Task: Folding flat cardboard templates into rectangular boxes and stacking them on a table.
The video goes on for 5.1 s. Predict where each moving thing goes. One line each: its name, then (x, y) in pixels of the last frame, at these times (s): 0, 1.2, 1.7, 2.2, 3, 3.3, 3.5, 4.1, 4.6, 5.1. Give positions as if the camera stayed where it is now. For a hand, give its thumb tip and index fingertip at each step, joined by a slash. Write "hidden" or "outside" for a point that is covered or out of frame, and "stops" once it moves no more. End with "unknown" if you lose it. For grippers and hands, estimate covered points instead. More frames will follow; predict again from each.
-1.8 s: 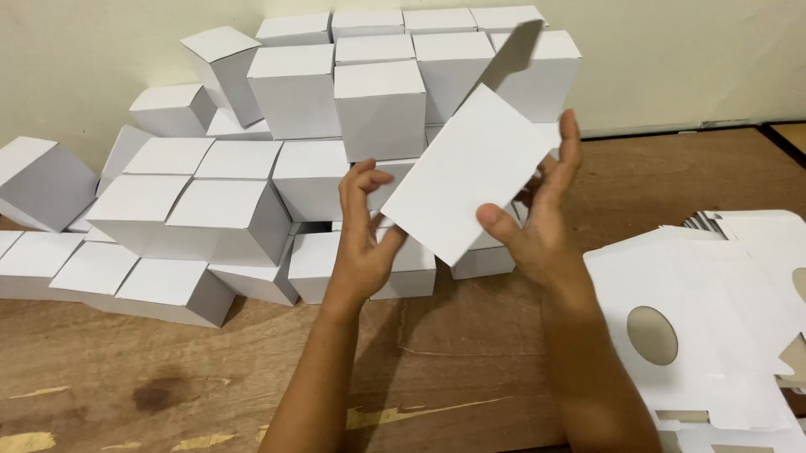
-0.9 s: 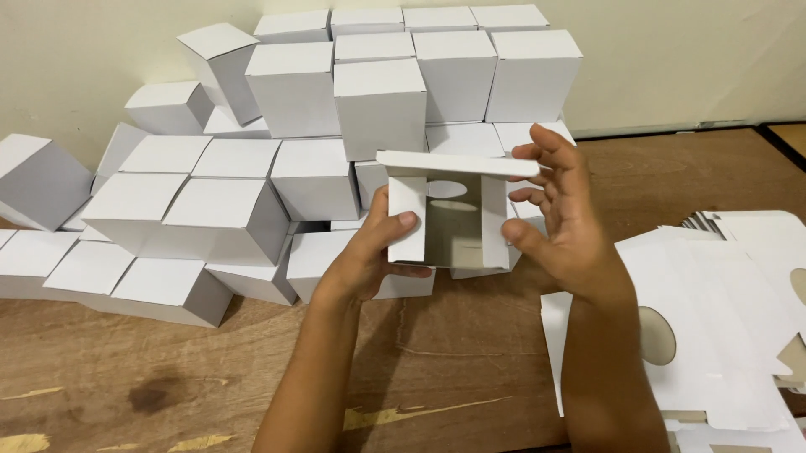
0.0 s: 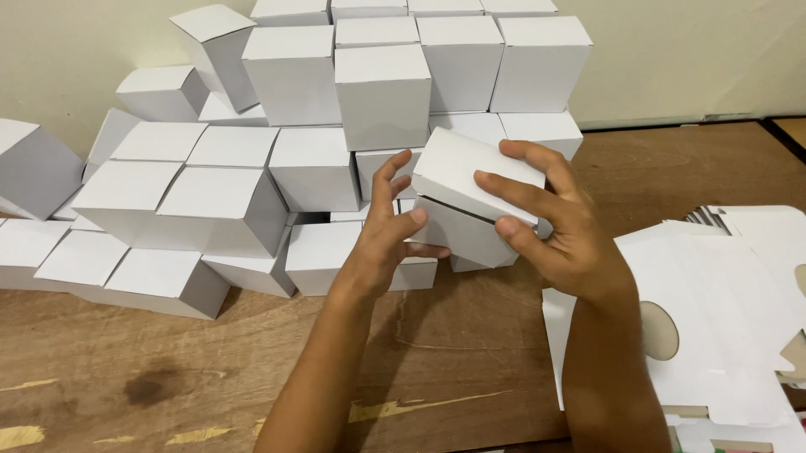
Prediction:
white cardboard box: (476, 199) (470, 213) (446, 185) (335, 226) (297, 213) stops
white cardboard box template with round hole: (674, 320) (674, 320) (674, 320) (674, 320) (674, 320) (674, 320) (690, 331) (690, 332) (684, 326) (632, 315)
left hand: (423, 211)/(409, 151) (424, 195)/(432, 174) (416, 194)/(405, 162) (334, 289)/(282, 258) (418, 344)/(402, 307) (593, 362)/(552, 326) (633, 342)/(573, 305) (613, 313)/(569, 299) (612, 316)/(567, 298) (607, 327)/(538, 278)
right hand: (505, 218)/(485, 181) (505, 233)/(465, 208) (480, 277)/(512, 142) (345, 258)/(366, 180) (481, 320)/(494, 280) (626, 358)/(658, 337) (656, 349)/(705, 330) (684, 337)/(726, 337) (704, 329)/(719, 335) (640, 365)/(623, 343)

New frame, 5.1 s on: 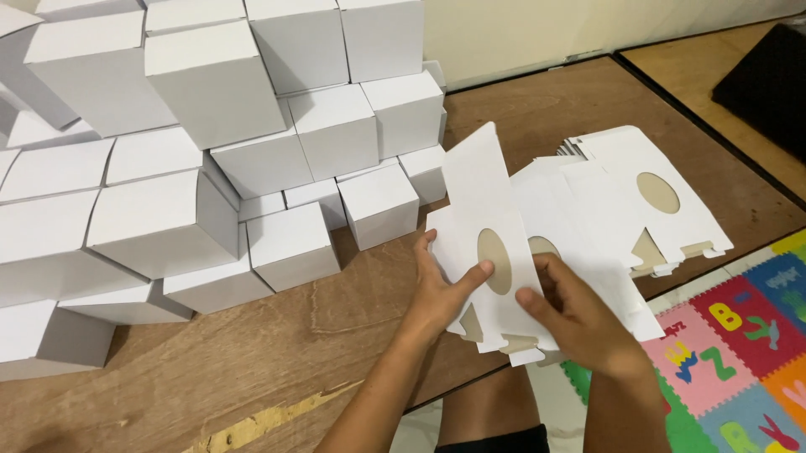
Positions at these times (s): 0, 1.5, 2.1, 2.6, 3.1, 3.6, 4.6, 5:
white cardboard box template with round hole: (485, 245) (302, 328) (321, 323) (352, 285) (375, 276) (315, 308) (343, 326) (353, 355)
left hand: (487, 262)/(433, 233) (345, 333)/(302, 252) (288, 273)/(354, 267) (356, 256)/(326, 244) (416, 360)/(335, 284) (302, 301)/(289, 254) (319, 370)/(334, 278) (349, 337)/(358, 318)
right hand: (519, 289)/(508, 274) (383, 362)/(385, 261) (430, 387)/(416, 276) (434, 342)/(380, 276) (451, 267)/(448, 252) (408, 416)/(407, 293) (396, 315)/(409, 301) (391, 312)/(381, 266)

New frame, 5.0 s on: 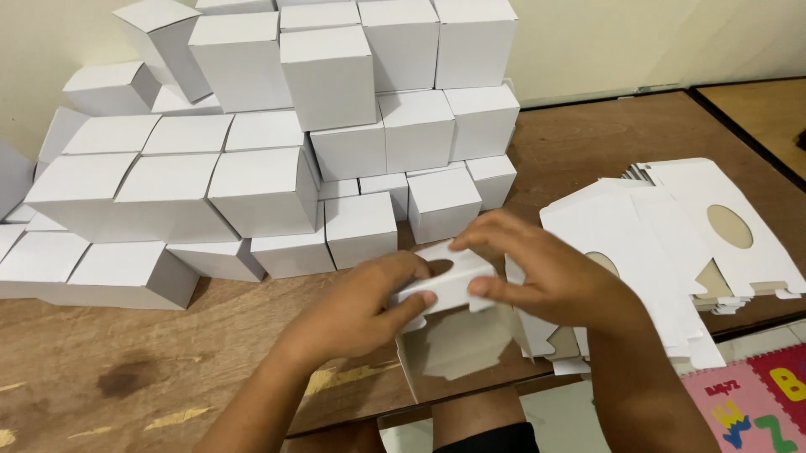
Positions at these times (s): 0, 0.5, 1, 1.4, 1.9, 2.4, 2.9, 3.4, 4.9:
white cardboard box template with round hole: (453, 302) (439, 281) (445, 293) (440, 286) (444, 281) (434, 257) (433, 253) (447, 266) (445, 265)
left hand: (422, 306)/(428, 294) (423, 276)/(423, 270) (416, 276)/(419, 277) (434, 290)/(433, 296) (420, 267)/(417, 283) (429, 259)/(417, 284) (432, 272)/(422, 288) (432, 281)/(437, 296) (437, 301)/(445, 296)
right hand: (465, 288)/(455, 250) (469, 328)/(479, 218) (504, 349)/(475, 253) (472, 292)/(467, 240) (477, 405)/(466, 322) (450, 315)/(449, 301) (443, 325)/(442, 306) (500, 308)/(491, 273) (469, 294)/(483, 259)

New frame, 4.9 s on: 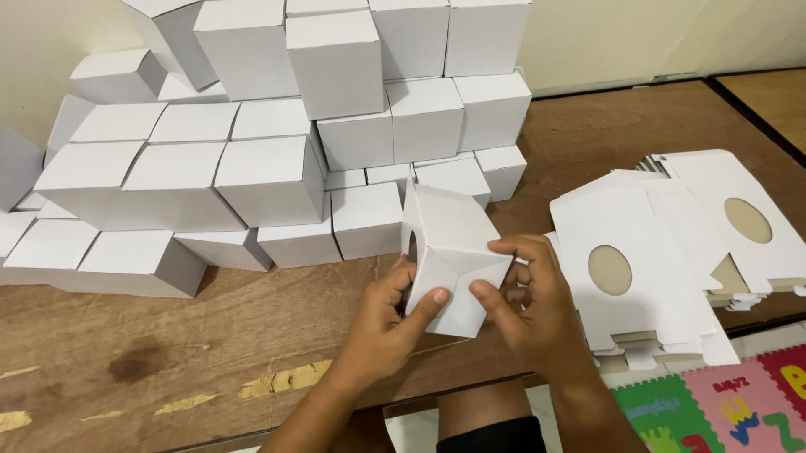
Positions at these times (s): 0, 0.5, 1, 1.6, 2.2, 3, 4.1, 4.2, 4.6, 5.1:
white cardboard box template with round hole: (453, 255) (455, 282) (430, 276) (418, 301) (419, 302) (426, 319) (425, 314) (423, 312) (425, 302) (431, 301)
left hand: (444, 291)/(453, 286) (431, 357)/(421, 360) (396, 299)/(381, 267) (396, 302)/(393, 282) (394, 303)/(398, 286) (412, 279)/(418, 294) (402, 282)/(418, 275) (401, 280)/(418, 274) (399, 277)/(396, 258) (423, 291)/(411, 263)
right hand: (477, 285)/(492, 249) (504, 289)/(444, 286) (412, 348)/(496, 256) (440, 314)/(461, 272) (444, 313)/(463, 270) (450, 316)/(459, 290) (447, 311)/(419, 287) (445, 312)/(418, 288) (456, 299)/(432, 271) (458, 312)/(438, 280)

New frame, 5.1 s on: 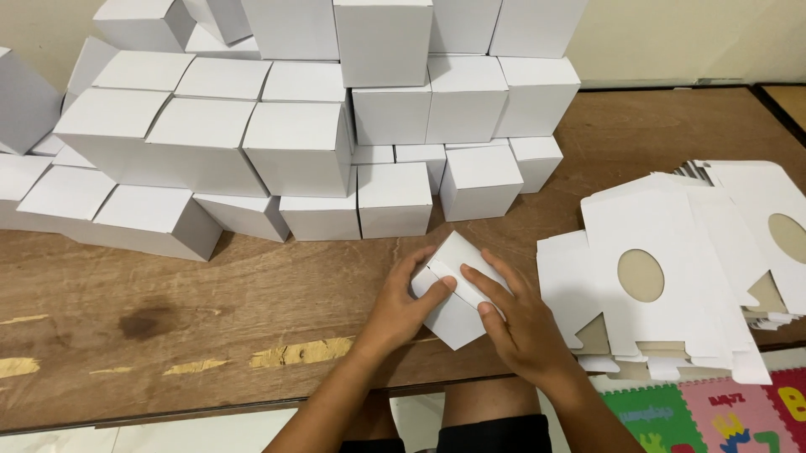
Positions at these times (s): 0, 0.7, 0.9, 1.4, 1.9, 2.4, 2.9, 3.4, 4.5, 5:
white cardboard box template with round hole: (458, 289) (456, 267) (448, 239) (391, 144) stops
white cardboard box template with round hole: (645, 272) (645, 272) (645, 272) (645, 272) (645, 272) (648, 268) (666, 271) (603, 258) (451, 271) (441, 275)
left hand: (450, 279)/(436, 249) (422, 269)/(415, 241) (418, 269)/(397, 222) (371, 227)/(332, 186) (370, 237)/(337, 198) (477, 329)/(476, 305) (569, 318)/(551, 298) (500, 300)/(533, 269) (396, 293)/(398, 260) (380, 264)/(401, 273)
right hand: (484, 303)/(464, 269) (455, 328)/(510, 245) (456, 286)/(508, 214) (402, 172)/(435, 132) (415, 182)/(455, 138) (617, 274)/(664, 253) (689, 276)/(723, 258) (644, 263)/(665, 230) (491, 290)/(504, 251) (472, 285)/(493, 265)

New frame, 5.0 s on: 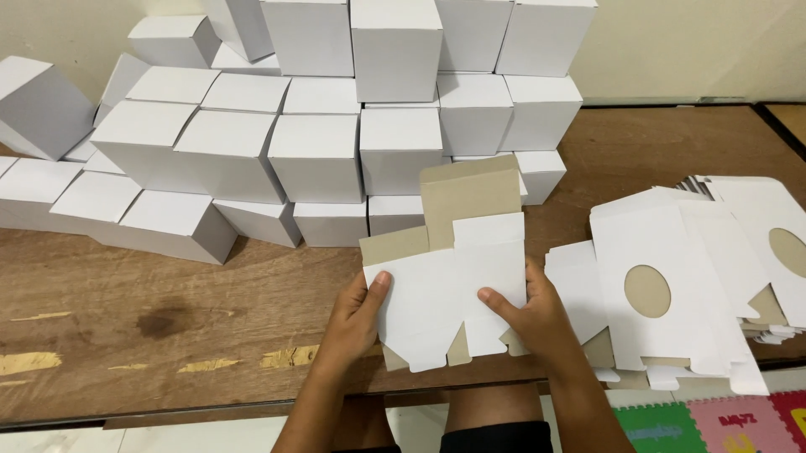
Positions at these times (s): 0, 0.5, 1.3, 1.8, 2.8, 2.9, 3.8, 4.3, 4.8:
white cardboard box template with round hole: (447, 277) (455, 276) (515, 295) (492, 274) (497, 313) (507, 316) (491, 295) (496, 299) (489, 283)
left hand: (389, 268)/(408, 277) (376, 300)/(370, 241) (481, 345)/(449, 241) (489, 340)/(498, 303) (473, 278)/(481, 200) (467, 285)/(484, 206) (479, 299)/(474, 280) (473, 287)/(457, 288) (458, 255)/(438, 272)
right hand: (477, 290)/(498, 272) (502, 277)/(494, 242) (552, 300)/(508, 214) (507, 271)/(500, 212) (471, 298)/(462, 209) (479, 293)/(464, 218) (509, 286)/(500, 239) (496, 287)/(484, 242) (514, 361)/(519, 317)

